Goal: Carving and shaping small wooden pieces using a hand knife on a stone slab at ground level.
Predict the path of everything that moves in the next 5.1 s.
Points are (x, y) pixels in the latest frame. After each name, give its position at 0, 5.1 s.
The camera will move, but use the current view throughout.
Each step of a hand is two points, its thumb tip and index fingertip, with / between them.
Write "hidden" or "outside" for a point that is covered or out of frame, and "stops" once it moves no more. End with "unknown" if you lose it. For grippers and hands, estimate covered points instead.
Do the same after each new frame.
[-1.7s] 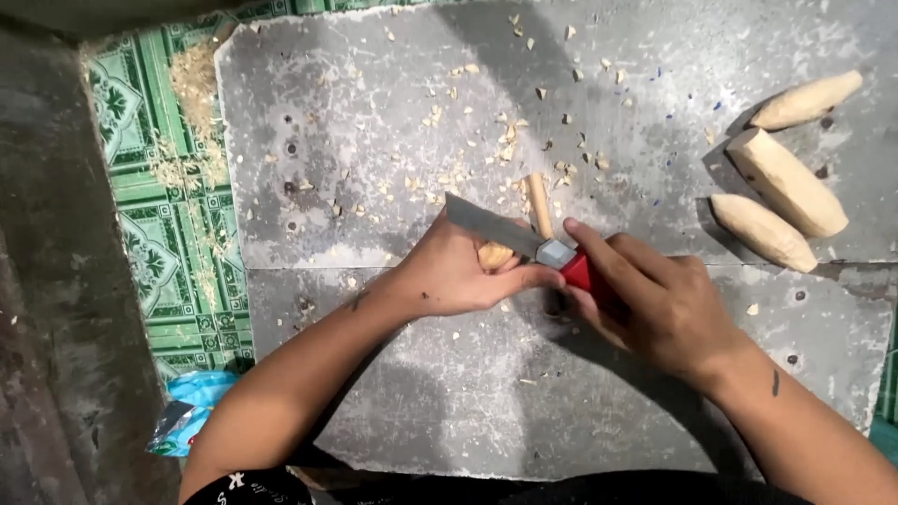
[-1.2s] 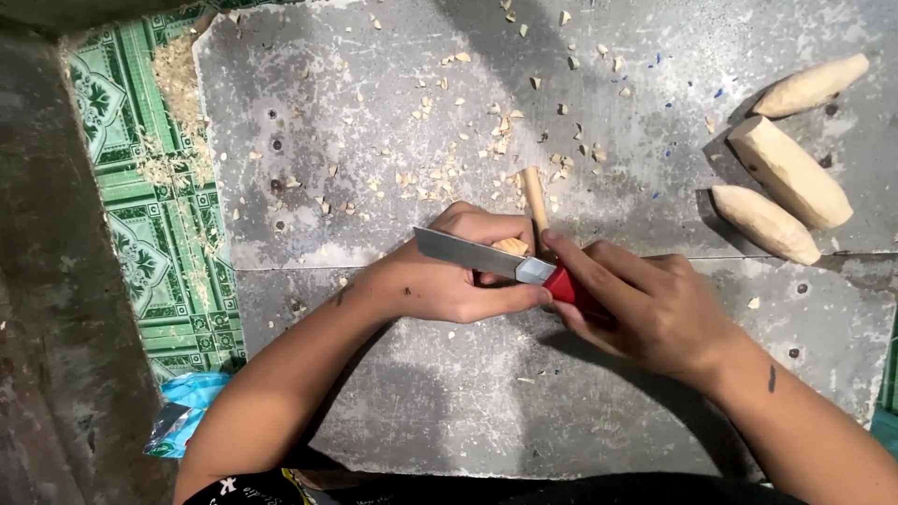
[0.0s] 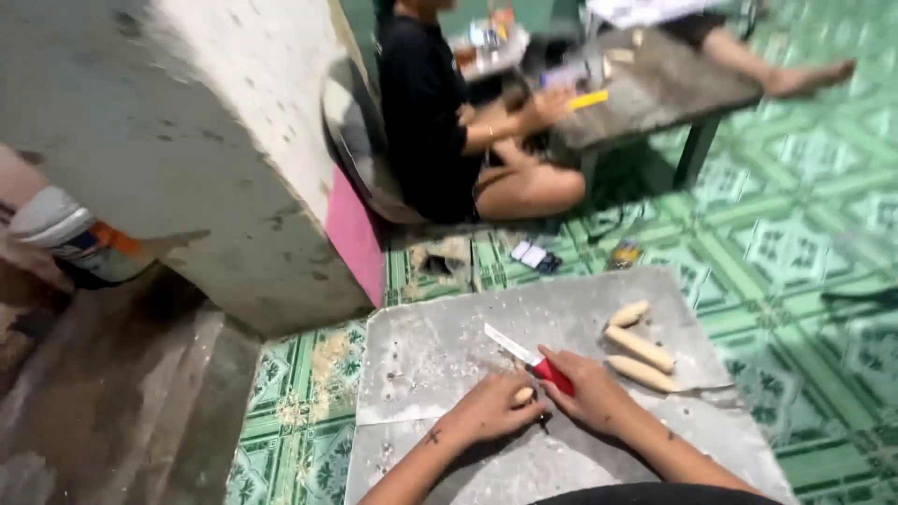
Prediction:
red-handled knife: (540, 368) (601, 232)
small tapered wooden piece: (523, 396) (511, 248)
left hand: (537, 407)/(525, 398) (323, 443)/(331, 442)
right hand: (548, 383)/(542, 348) (519, 258)/(524, 242)

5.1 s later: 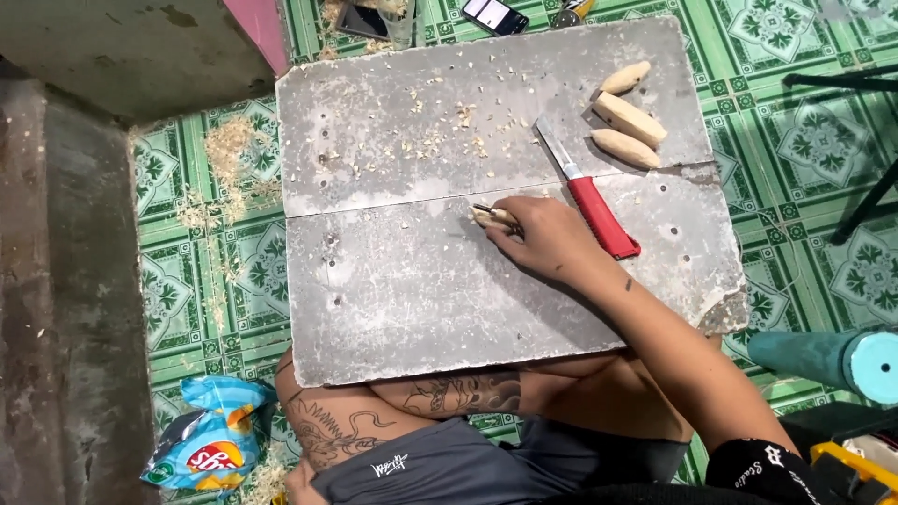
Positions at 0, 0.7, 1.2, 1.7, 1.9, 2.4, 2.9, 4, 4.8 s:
small tapered wooden piece: (487, 220) (484, 153) (488, 231) (483, 263) (487, 264) stops
wooden-handled carving chisel: (508, 219) (518, 171) (584, 200) (542, 299) (526, 297) (515, 293) stops
left hand: (305, 455)/(314, 452) (483, 164)/(482, 135) (492, 239)/(492, 219) (501, 277)/(472, 236) (501, 283)/(474, 241) stops
right hand: (497, 231)/(499, 212) (490, 178)/(489, 156) (583, 208)/(577, 162) (543, 309)/(532, 276) (529, 309)/(522, 276) (519, 306)/(512, 273) (517, 303)/(509, 266) (525, 312)/(513, 277) (521, 311)/(512, 275)

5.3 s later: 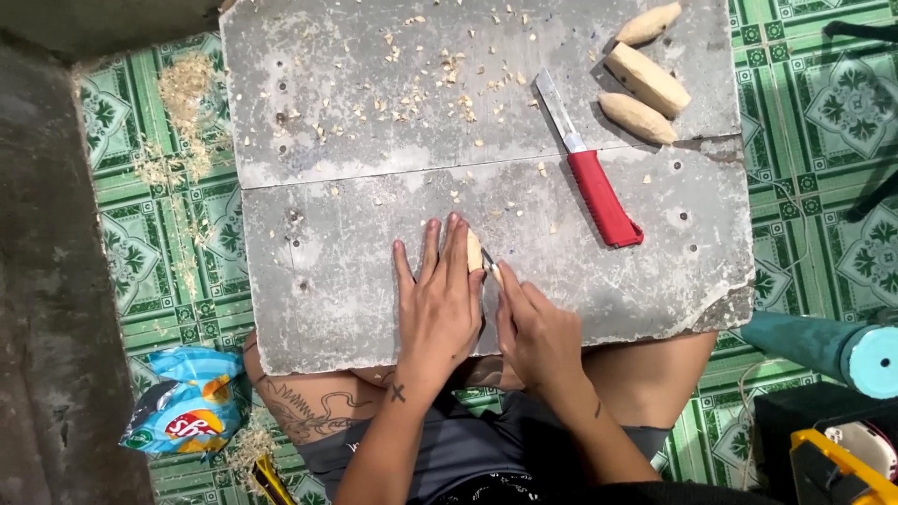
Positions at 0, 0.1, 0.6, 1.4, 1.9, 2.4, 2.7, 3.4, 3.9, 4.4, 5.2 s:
small tapered wooden piece: (473, 252) (472, 251) (473, 252) (474, 251) (474, 250) (474, 247) (476, 249) (475, 245) (475, 245) (406, 296) (339, 346)
wooden-handled carving chisel: (500, 279) (499, 279) (499, 277) (495, 267) (499, 276) (499, 268) (498, 266) (499, 264) (498, 257) (539, 239) (545, 239)
left hand: (482, 268)/(462, 222) (482, 269)/(462, 222) (482, 268)/(462, 223) (482, 267)/(463, 223) (479, 266)/(463, 221) (478, 264)/(463, 220) (478, 263)/(464, 220) (478, 262)/(465, 218) (478, 261)/(466, 216) (482, 269)/(491, 238) (344, 352)/(335, 344)
right hand: (503, 299)/(497, 261) (503, 297)/(496, 259) (504, 293)/(497, 259) (499, 284)/(494, 251) (503, 287)/(497, 257) (503, 287)/(496, 255) (503, 284)/(497, 252) (503, 284)/(497, 252) (501, 274)/(494, 241) (540, 252)/(535, 224) (586, 206)/(590, 160)

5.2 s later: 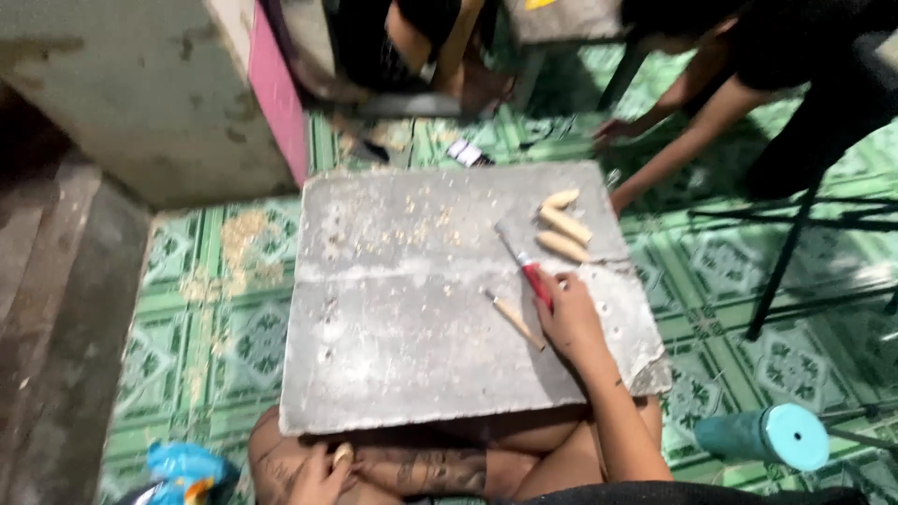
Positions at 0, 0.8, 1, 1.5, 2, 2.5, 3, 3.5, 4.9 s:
red-handled knife: (533, 274) (520, 255) (509, 228) (484, 234) (477, 253) (478, 258) (479, 251) (477, 257) (479, 250)
small tapered wooden piece: (342, 453) (267, 333) (379, 262) (439, 246) (444, 256) (448, 257) (440, 260) stops
left hand: (346, 459)/(338, 453) (283, 335)/(274, 309) (386, 257)/(401, 253) (461, 251)/(451, 248) (469, 268)/(444, 276) stops
right hand: (539, 301)/(536, 270) (527, 283)/(517, 241) (513, 258)/(508, 220) (483, 254)/(478, 223) (477, 270)/(466, 242) (477, 277)/(464, 250) (479, 269)/(469, 243) (477, 276)/(465, 250) (477, 267)/(465, 239)

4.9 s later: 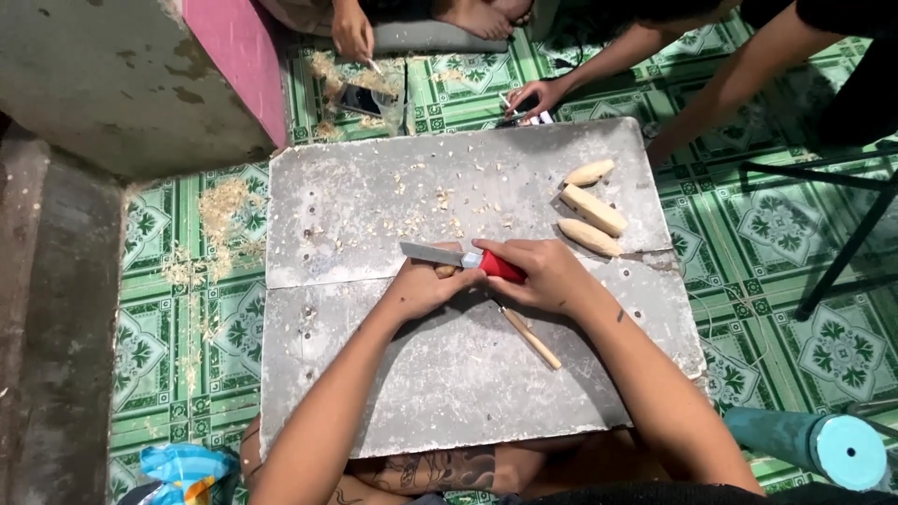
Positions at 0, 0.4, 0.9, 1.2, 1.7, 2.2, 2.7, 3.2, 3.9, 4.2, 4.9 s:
red-handled knife: (491, 262) (511, 238) (513, 244) (513, 244) (509, 245) (508, 241) (487, 274) (493, 280) (495, 273) (491, 275) (493, 265)
small tapered wooden piece: (445, 269) (434, 247) (445, 252) (444, 251) (438, 249) (444, 257) (455, 281) (451, 282) (453, 264) stops
left hand: (484, 279)/(454, 286) (467, 249)/(445, 270) (469, 260)/(454, 271) (468, 257)/(455, 269) (454, 246)/(452, 262) (470, 262)/(460, 270) (498, 298)/(474, 292) (491, 293)/(464, 299) (494, 290)/(461, 291) (497, 294)/(467, 297) (492, 281)/(460, 290)
right hand: (489, 279)/(475, 244) (506, 256)/(513, 231) (627, 82)/(678, 36) (664, 51)/outside (519, 239)/(507, 216) (504, 256)/(503, 222) (488, 286)/(474, 248) (491, 292)/(476, 257) (492, 284)/(478, 251) (490, 288)/(474, 254) (492, 277)/(478, 242)

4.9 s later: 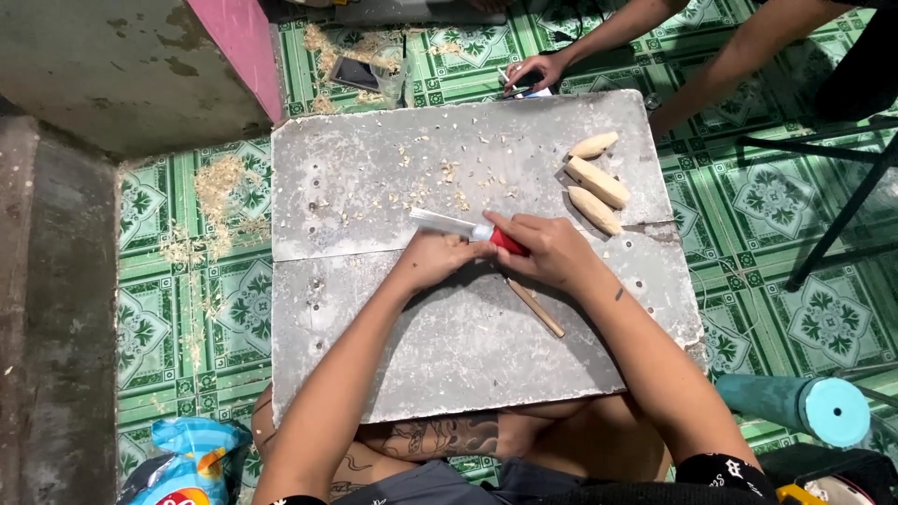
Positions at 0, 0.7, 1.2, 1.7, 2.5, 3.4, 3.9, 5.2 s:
red-handled knife: (500, 237) (499, 244) (503, 230) (500, 243) (504, 230) (500, 238) (512, 215) (500, 245)
left hand: (499, 252)/(466, 261) (497, 256)/(466, 263) (497, 243)/(461, 258) (500, 254)/(469, 259) (494, 242)/(455, 259) (497, 247)/(460, 258) (486, 228)/(469, 233) (501, 254)/(475, 262)
right hand: (498, 249)/(485, 214) (495, 255)/(479, 222) (499, 245)/(488, 210) (494, 253)/(480, 221) (496, 242)/(489, 206) (496, 249)/(483, 213) (501, 227)/(501, 186) (494, 257)/(481, 219)

